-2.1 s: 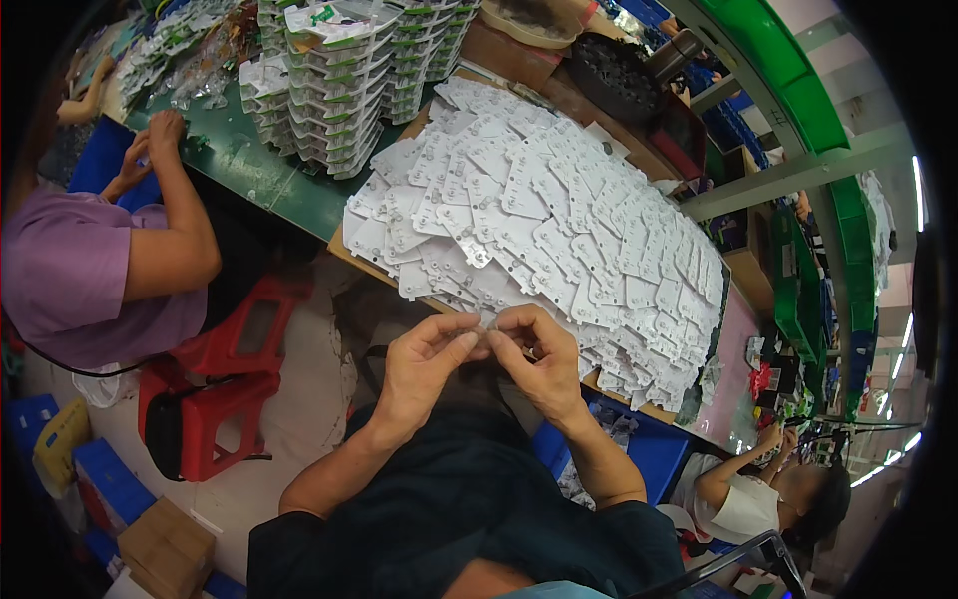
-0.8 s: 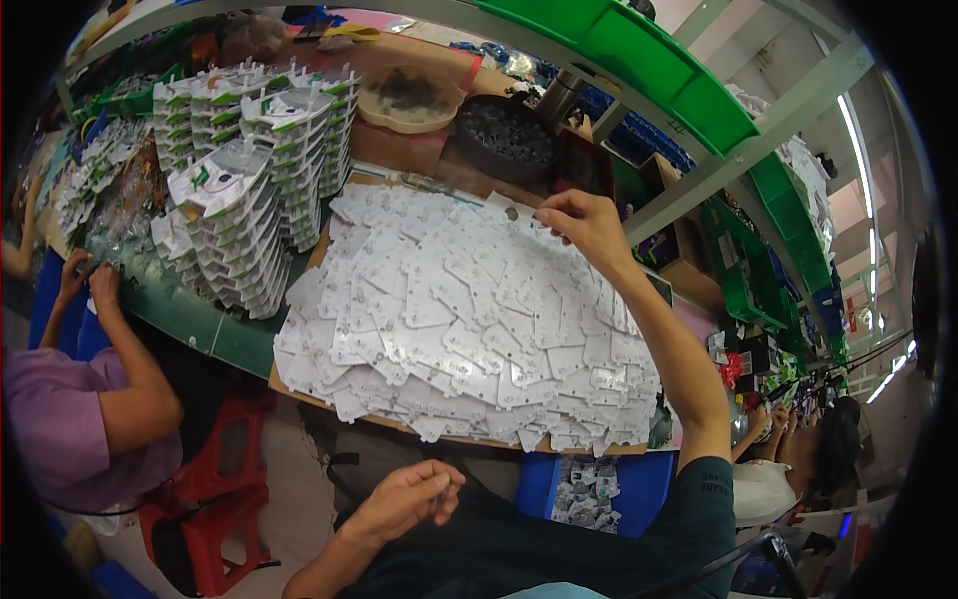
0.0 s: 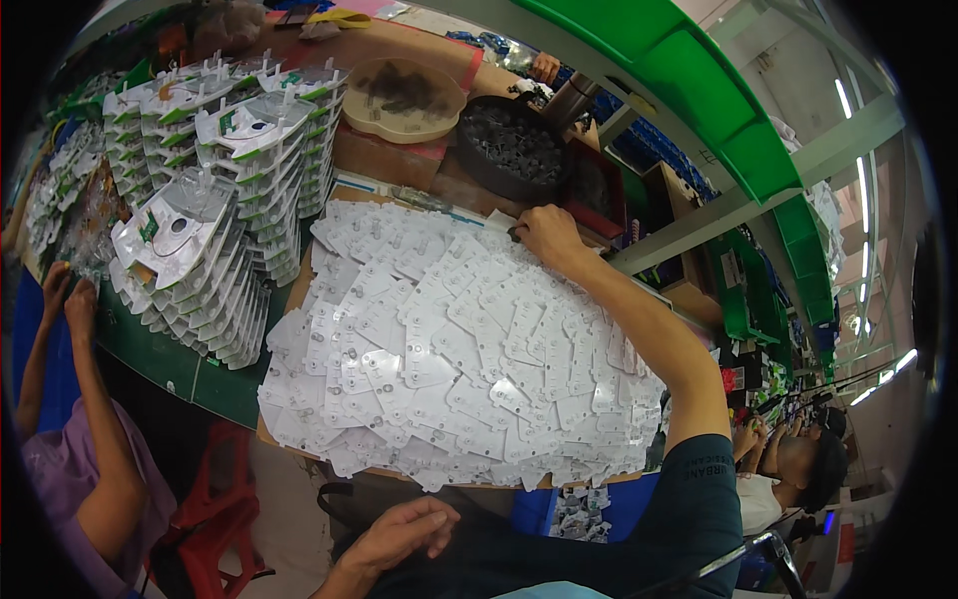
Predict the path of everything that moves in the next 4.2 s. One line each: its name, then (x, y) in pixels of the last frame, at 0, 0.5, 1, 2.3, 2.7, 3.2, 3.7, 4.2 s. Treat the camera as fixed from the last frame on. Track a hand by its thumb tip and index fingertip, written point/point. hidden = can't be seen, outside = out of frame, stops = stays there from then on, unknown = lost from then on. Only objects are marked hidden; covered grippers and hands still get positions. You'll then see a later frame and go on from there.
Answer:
small translucent gray film piece: (515, 232) (501, 320) (474, 462) hidden hidden hidden hidden hidden
small translucent gray film piece: hidden hidden hidden hidden (495, 514) (548, 356) (516, 229) (515, 231)
left hand: (440, 515)/(456, 519) (447, 530)/(462, 531) (445, 545)/(459, 545) (452, 527)/(463, 517) (464, 526)/(478, 519) (453, 530)/(466, 520) (434, 514)/(450, 513) (444, 514)/(459, 510)
right hand: (523, 233)/(522, 228) (551, 220)/(553, 215) (498, 474)/(484, 462) (465, 545)/(465, 529) (508, 515)/(503, 506) (558, 362)/(554, 350) (528, 230)/(525, 224) (523, 232)/(522, 228)

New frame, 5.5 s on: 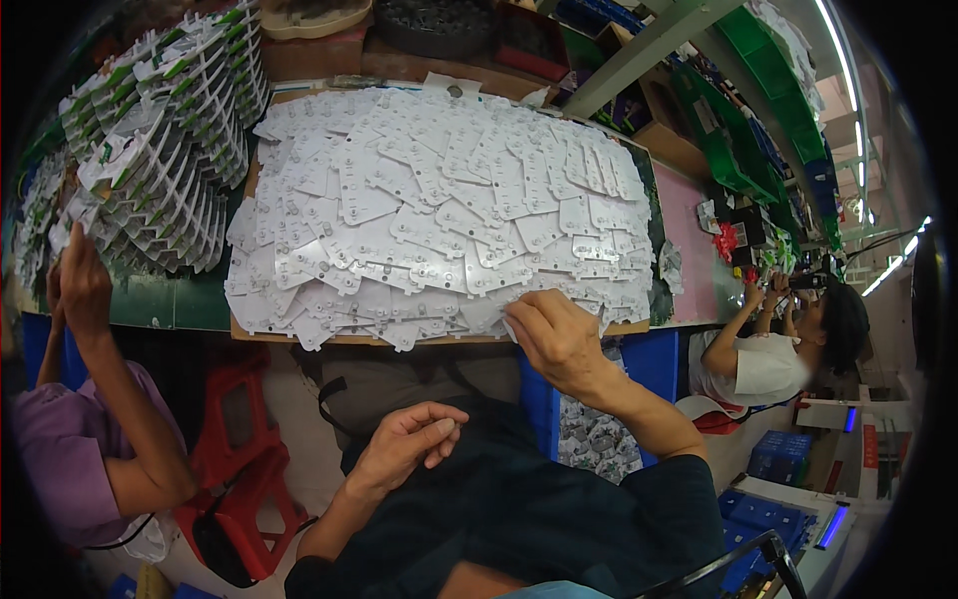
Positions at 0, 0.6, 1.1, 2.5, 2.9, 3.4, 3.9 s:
small translucent gray film piece: hidden hidden hidden (516, 213) (464, 81) (457, 96) (458, 95)
left hand: (447, 425)/(464, 418) (446, 404)/(464, 396) (449, 391)/(462, 382) (448, 396)/(463, 384) (441, 393)/(455, 382) (438, 392)/(453, 386) (442, 402)/(456, 389)
right hand: (519, 320)/(515, 309) (514, 328)/(511, 311) (467, 406)/(470, 390) (525, 206)/(520, 210) (473, 83)/(472, 77) (466, 95)/(466, 93) (463, 97)/(469, 93)

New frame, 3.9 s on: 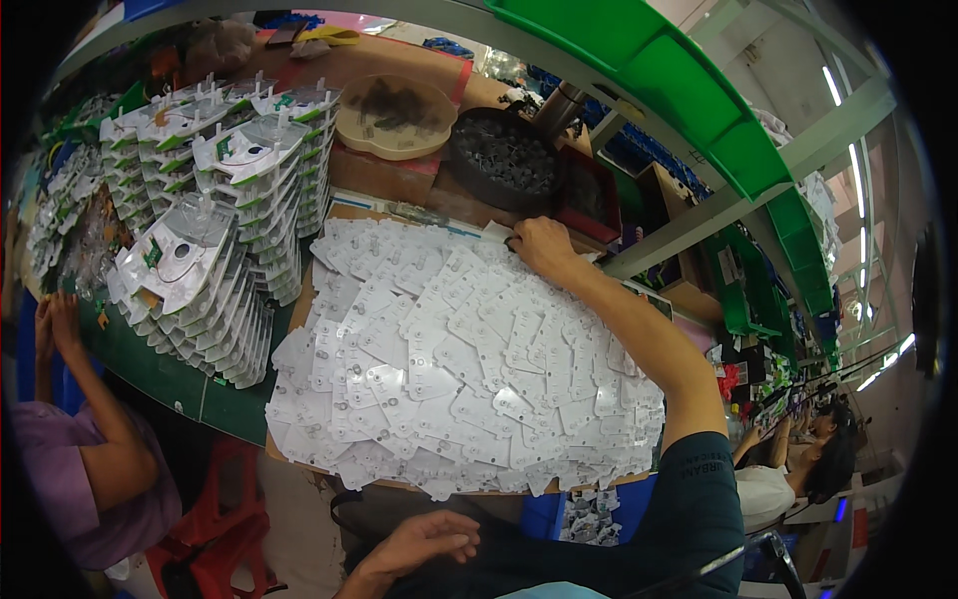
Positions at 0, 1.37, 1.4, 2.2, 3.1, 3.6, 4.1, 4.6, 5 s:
small translucent gray film piece: (510, 241) (570, 452) (569, 452) hidden hidden hidden hidden hidden hidden
small translucent gray film piece: hidden hidden hidden hidden hidden hidden (544, 286) (512, 240) (513, 242)
left hand: (463, 539)/(475, 527) (474, 563)/(489, 553) (474, 562)/(489, 552) (488, 517)/(492, 489) (479, 502)/(478, 482) (468, 500)/(471, 484) (477, 535)/(482, 525) (458, 533)/(467, 523) (457, 527)/(468, 520)
right hand: (515, 244)/(521, 240) (581, 460)/(582, 451) (581, 460)/(582, 452) (516, 525)/(517, 510) (504, 513)/(498, 505) (512, 513)/(508, 511) (551, 291)/(553, 282) (522, 241)/(518, 236) (519, 244)/(522, 240)

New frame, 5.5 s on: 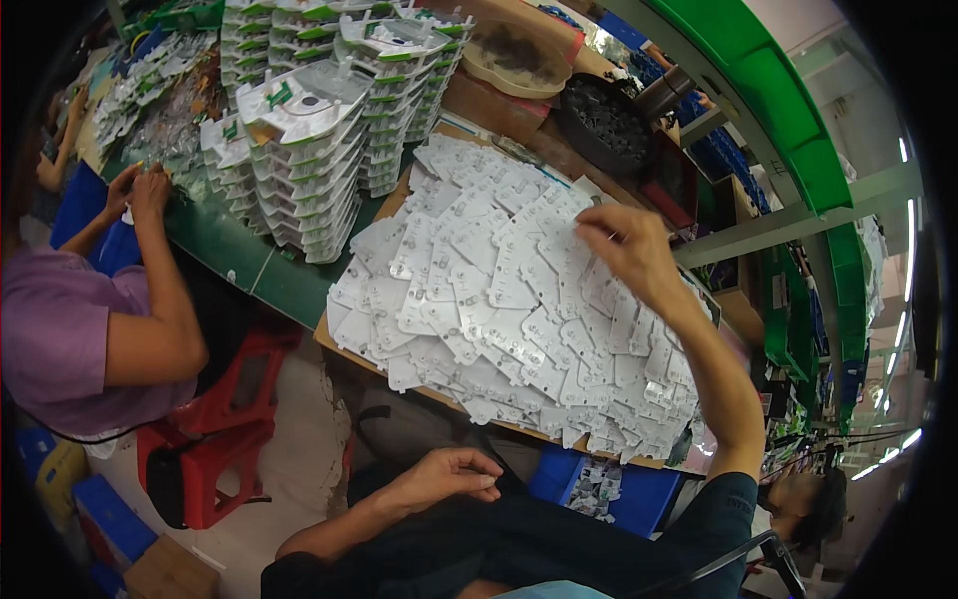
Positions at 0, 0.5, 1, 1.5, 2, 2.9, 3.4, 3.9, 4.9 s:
small translucent gray film piece: (576, 226) (506, 324) (524, 335) (522, 341) hidden hidden hidden hidden hidden
small translucent gray film piece: hidden hidden hidden hidden hidden hidden (578, 349) (611, 200) (595, 204)
left hand: (490, 478)/(500, 474) (479, 482)/(491, 477) (481, 484)/(493, 476) (482, 451)/(493, 438) (492, 409)/(496, 384) (496, 411)/(503, 389) (497, 437)/(509, 427) (482, 465)/(493, 465) (484, 481)/(494, 477)
right hand: (586, 231)/(585, 221) (522, 334)/(518, 321) (541, 346)/(536, 334) (540, 354)/(534, 337) (516, 411)/(510, 413) (526, 426)/(525, 413) (586, 358)/(588, 345) (620, 205)/(618, 198) (603, 205)/(606, 203)

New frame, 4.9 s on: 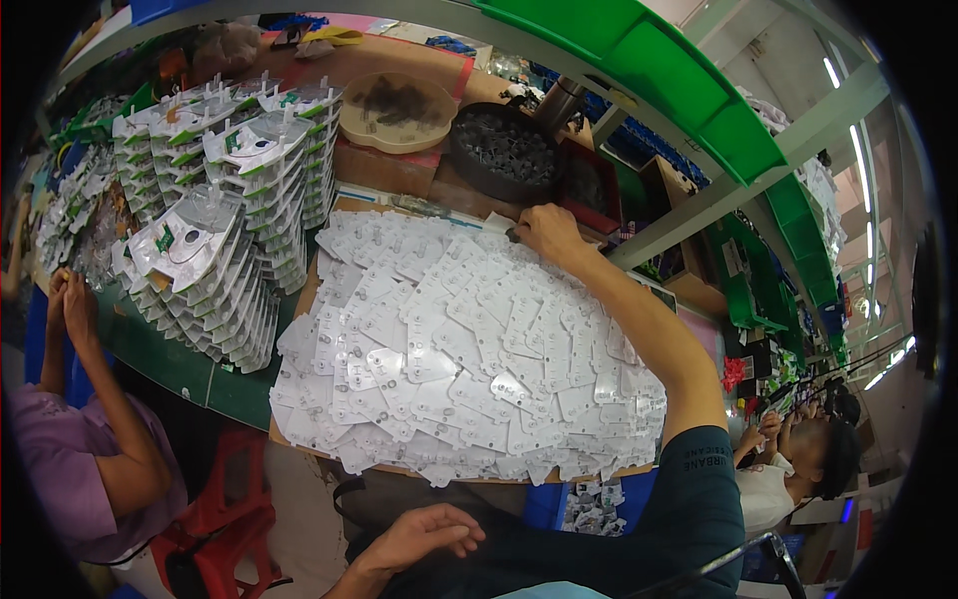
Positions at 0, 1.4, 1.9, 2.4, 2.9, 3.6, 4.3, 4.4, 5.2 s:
small translucent gray film piece: (513, 232) (496, 429) hidden hidden hidden hidden hidden hidden hidden
small translucent gray film piece: hidden hidden hidden hidden hidden (469, 460) (514, 230) (513, 231) (523, 227)
left hand: (464, 531)/(474, 524) (465, 532)/(474, 524) (439, 473)/(447, 452) (448, 477)/(447, 456) (453, 482)/(452, 462) (451, 476)/(453, 459) (453, 516)/(462, 504) (455, 518)/(464, 506) (460, 528)/(465, 519)
right hand: (521, 231)/(524, 228) (510, 438)/(509, 426) (472, 485)/(456, 493) (477, 473)/(461, 475) (479, 480)/(475, 468) (489, 465)/(485, 451) (521, 230)/(519, 224) (521, 232)/(519, 226) (532, 229)/(534, 226)

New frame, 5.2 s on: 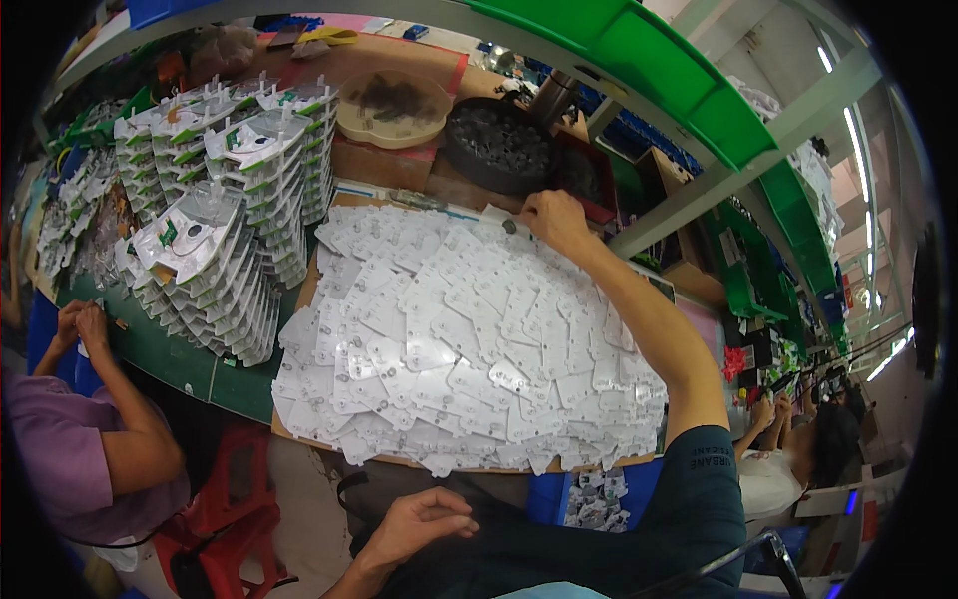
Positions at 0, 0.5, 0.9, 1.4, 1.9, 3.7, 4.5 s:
small translucent gray film piece: (516, 217) (557, 405) (538, 416) (539, 424) hidden hidden hidden
small translucent gray film piece: hidden hidden hidden hidden hidden (529, 346) (506, 222)
left hand: (461, 519)/(466, 510) (479, 538)/(484, 529) (481, 546)/(486, 536) (469, 511)/(469, 492) (476, 485)/(469, 458) (470, 493)/(475, 477) (457, 506)/(466, 493)
right hand: (526, 218)/(527, 216) (567, 411)/(570, 403) (550, 424)/(549, 415) (552, 434)/(555, 423) (498, 483)/(487, 490) (541, 353)/(538, 337) (514, 223)/(512, 219)

